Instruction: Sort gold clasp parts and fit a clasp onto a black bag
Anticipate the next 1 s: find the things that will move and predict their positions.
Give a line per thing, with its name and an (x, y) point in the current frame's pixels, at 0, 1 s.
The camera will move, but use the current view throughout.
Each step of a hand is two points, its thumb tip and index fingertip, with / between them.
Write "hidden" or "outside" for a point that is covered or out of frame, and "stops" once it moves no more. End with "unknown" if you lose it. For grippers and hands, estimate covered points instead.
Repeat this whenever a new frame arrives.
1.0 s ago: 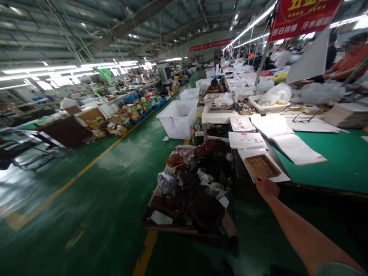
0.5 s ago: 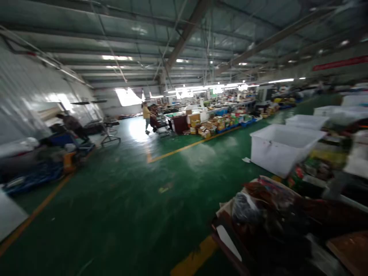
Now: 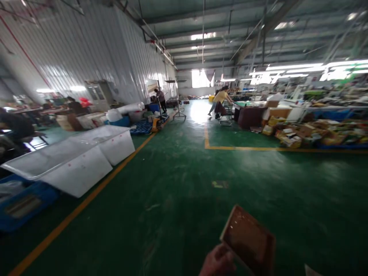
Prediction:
shallow cardboard tray of small gold screws: (248, 240) (143, 131)
left hand: (226, 250)/(228, 248) (141, 131)/(143, 134)
right hand: (249, 255)/(247, 249) (152, 131)/(150, 129)

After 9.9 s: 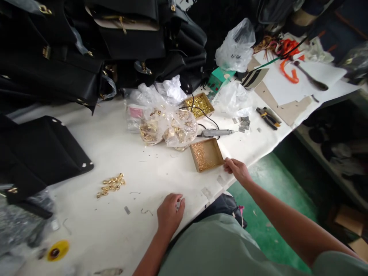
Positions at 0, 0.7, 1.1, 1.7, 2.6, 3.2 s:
shallow cardboard tray of small gold screws: (206, 154) (214, 158) (222, 164) (222, 160) (238, 165) (218, 180)
gray electric screwdriver: (215, 133) (215, 133) (215, 133) (217, 132) (249, 146) hidden
left hand: (181, 200)/(181, 198) (186, 197)/(184, 198) (197, 195)/(192, 189) (207, 171)/(203, 161) (224, 177)/(218, 170) (159, 241)/(155, 241)
right hand: (226, 159)/(224, 164) (223, 157)/(224, 160) (226, 157)/(226, 160) (221, 134)/(220, 129) (229, 160)/(224, 152) (139, 197)/(135, 178)

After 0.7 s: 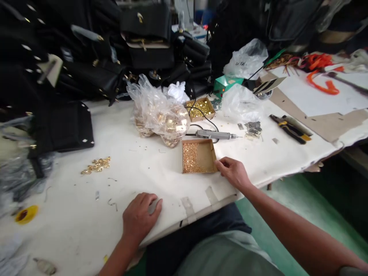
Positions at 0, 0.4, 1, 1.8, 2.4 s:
shallow cardboard tray of small gold screws: (199, 156) (206, 165) (208, 160) (223, 165) (187, 175)
gray electric screwdriver: (215, 135) (215, 135) (212, 133) (244, 145) hidden
left hand: (157, 200)/(155, 200) (170, 201)/(167, 192) (193, 176)/(189, 161) (213, 188)/(206, 178) (105, 246)/(100, 244)
right hand: (215, 162)/(218, 168) (219, 162)/(220, 167) (219, 137)/(219, 133) (216, 161)/(212, 150) (111, 184)/(118, 164)

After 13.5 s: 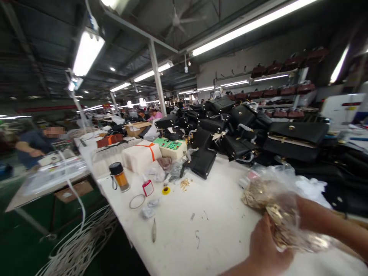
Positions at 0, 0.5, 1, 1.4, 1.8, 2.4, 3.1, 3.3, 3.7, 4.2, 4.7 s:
clear plastic bag of gold clasp plates: (293, 226) (291, 219) (291, 219) (295, 215) (302, 216) (303, 222) (307, 223) (306, 223) (306, 226) (303, 215) (302, 213)
left hand: (297, 258)/(270, 213) (292, 236)/(269, 206) (295, 236)/(269, 204) (296, 235)/(268, 201) (291, 233)/(265, 202) (290, 240)/(266, 207) (293, 240)/(270, 210) (294, 244)/(270, 211) (320, 259)/(280, 207) (318, 241)/(277, 198) (310, 235)/(277, 196)

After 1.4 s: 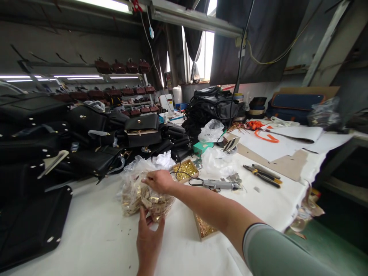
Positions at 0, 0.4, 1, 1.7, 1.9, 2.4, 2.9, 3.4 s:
clear plastic bag of gold clasp plates: (156, 201) (159, 198) (160, 202) (162, 200) (162, 200) (164, 201) (163, 193) (162, 191)
left hand: (163, 214)/(141, 206) (160, 216)/(140, 210) (162, 223)/(141, 214) (163, 221)/(145, 212) (164, 223)/(145, 213) (177, 213)/(147, 204) (174, 201)/(146, 196) (171, 202)/(146, 193)
right hand: (142, 181)/(151, 183) (144, 171)/(156, 175) (144, 173)/(156, 177) (146, 174)/(158, 176) (150, 173)/(158, 172) (167, 188)/(167, 189) (157, 187)/(163, 180) (160, 193)/(155, 183)

